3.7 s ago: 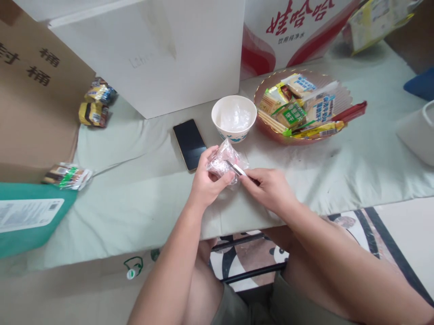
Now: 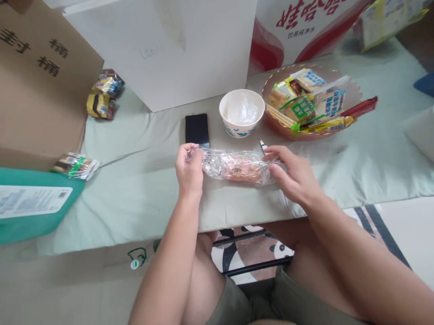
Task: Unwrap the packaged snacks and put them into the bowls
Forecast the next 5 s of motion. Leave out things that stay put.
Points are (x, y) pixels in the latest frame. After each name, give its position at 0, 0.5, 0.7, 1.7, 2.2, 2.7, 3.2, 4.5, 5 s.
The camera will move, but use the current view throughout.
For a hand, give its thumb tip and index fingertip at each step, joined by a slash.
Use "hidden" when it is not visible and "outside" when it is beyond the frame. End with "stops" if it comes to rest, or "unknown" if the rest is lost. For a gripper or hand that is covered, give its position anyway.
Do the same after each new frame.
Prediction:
clear plastic wrap: (232, 167) (230, 168) (230, 169) (225, 172) (228, 178) (223, 174) (224, 173) (231, 173) (236, 166)
pink snack packets: (241, 168) (241, 169) (241, 171) (244, 176) (241, 176) (233, 177) (235, 174) (242, 175) (243, 176)
left hand: (201, 150)/(198, 149) (206, 152)/(207, 155) (205, 153)/(205, 154) (204, 152)/(197, 155) (221, 173)/(207, 178) (225, 174)/(226, 167) (206, 179)/(208, 161) (199, 171)/(200, 158) (199, 168)/(199, 156)
right hand: (267, 165)/(261, 155) (276, 179)/(268, 188) (273, 189)/(267, 200) (249, 190)/(250, 196) (253, 177)/(247, 165) (236, 189)/(229, 179) (247, 174)/(242, 171) (267, 173)/(264, 173) (273, 158)/(277, 138)

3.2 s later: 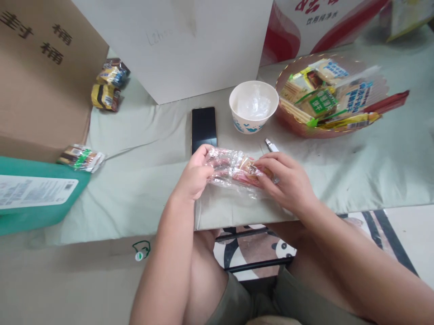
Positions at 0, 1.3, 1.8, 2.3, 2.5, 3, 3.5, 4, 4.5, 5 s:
clear plastic wrap: (232, 170) (239, 170) (246, 163) (247, 161) (250, 156) (242, 158) (234, 162) (233, 165) (234, 165) (253, 162)
pink snack packets: (244, 171) (251, 172) (252, 173) (253, 172) (251, 169) (244, 168) (242, 170) (244, 172) (247, 170) (280, 151)
left hand: (214, 175)/(216, 156) (206, 166)/(208, 153) (206, 164)/(206, 151) (213, 151)/(210, 150) (223, 161)/(220, 152) (222, 155)/(219, 167) (228, 169)/(221, 161) (223, 181)/(229, 182) (230, 181)/(230, 174) (256, 180)/(256, 161)
right hand: (257, 171)/(251, 168) (278, 171)/(274, 171) (286, 156)/(291, 134) (293, 172)/(278, 172) (260, 175)/(249, 174) (249, 188)/(244, 174) (254, 173)/(243, 166) (250, 178)/(243, 167) (247, 183)/(245, 163) (278, 166)/(253, 154)

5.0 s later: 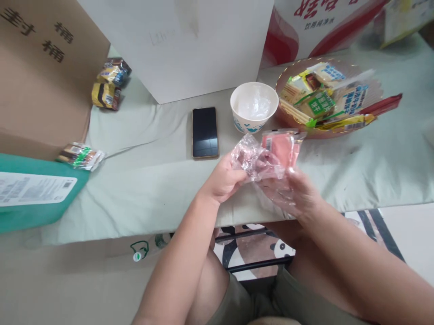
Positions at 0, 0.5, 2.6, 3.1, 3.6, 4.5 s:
clear plastic wrap: (254, 161) (229, 161) hidden (230, 158) (222, 152) hidden
pink snack packets: (280, 150) (260, 160) hidden hidden (351, 1) (286, 84)
left hand: (257, 178)/(257, 159) (227, 169)/(226, 153) unknown
right hand: (279, 164)/(253, 153) (268, 157)/(259, 146) unknown

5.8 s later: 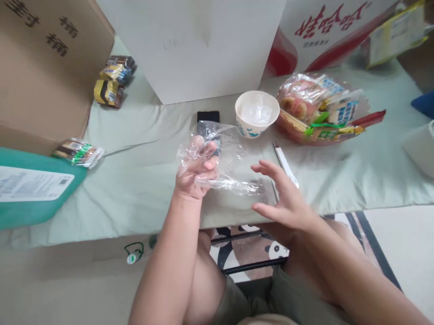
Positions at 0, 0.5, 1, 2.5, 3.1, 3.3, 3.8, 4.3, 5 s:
clear plastic wrap: (216, 162) (229, 183) (215, 190) (236, 181) (225, 175) (222, 179) (228, 175) (236, 180) (262, 224)
left hand: (208, 155)/(203, 144) (184, 165)/(176, 162) unknown
right hand: (252, 202)/(254, 171) (283, 207)/(286, 216) (256, 220)/(254, 229) (268, 170)/(265, 175) (265, 169)/(264, 165) (260, 173)/(261, 166) (232, 206)/(226, 192) (227, 209)/(222, 188) (250, 202)/(252, 202)

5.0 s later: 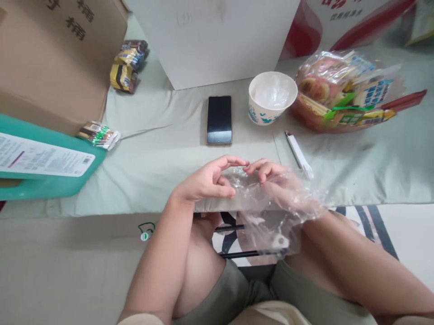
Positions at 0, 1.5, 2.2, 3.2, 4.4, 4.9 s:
clear plastic wrap: (271, 206) (265, 194) (251, 187) (246, 191) (239, 185) (249, 167)
left hand: (237, 196)/(247, 167) (250, 174)/(248, 148) (244, 162)/(243, 147) (254, 179)/(238, 130) (255, 173)/(248, 165) (241, 169)/(236, 164)
right hand: (259, 183)/(261, 185) (262, 166)/(268, 171) (259, 169)/(267, 175) (256, 173)/(264, 180) (257, 184)/(253, 186) (257, 166)/(255, 165)

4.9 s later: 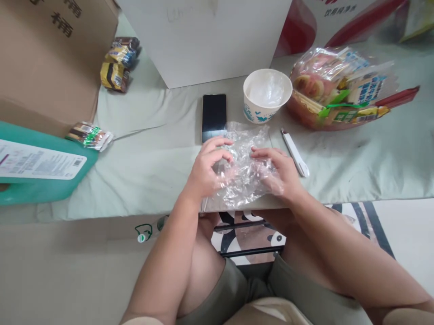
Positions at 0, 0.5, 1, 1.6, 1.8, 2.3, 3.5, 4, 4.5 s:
clear plastic wrap: (244, 167) (247, 165) (240, 156) (250, 187) (245, 182) (245, 165) (258, 148) (235, 148) (232, 140)
left hand: (236, 170)/(231, 164) (240, 162)/(234, 158) (220, 162)/(223, 147) (224, 141)/(232, 158) (252, 167)/(250, 166) (239, 150)/(237, 150) (232, 148)/(228, 150) (233, 141)/(229, 149) (235, 132)/(227, 134)
right hand: (253, 166)/(251, 165) (259, 165)/(260, 152) (241, 181)/(241, 164) (258, 158)/(262, 167) (256, 153)/(258, 156) (247, 165)/(252, 172) (256, 158)/(264, 159) (254, 157)/(246, 158) (244, 160)/(258, 172)

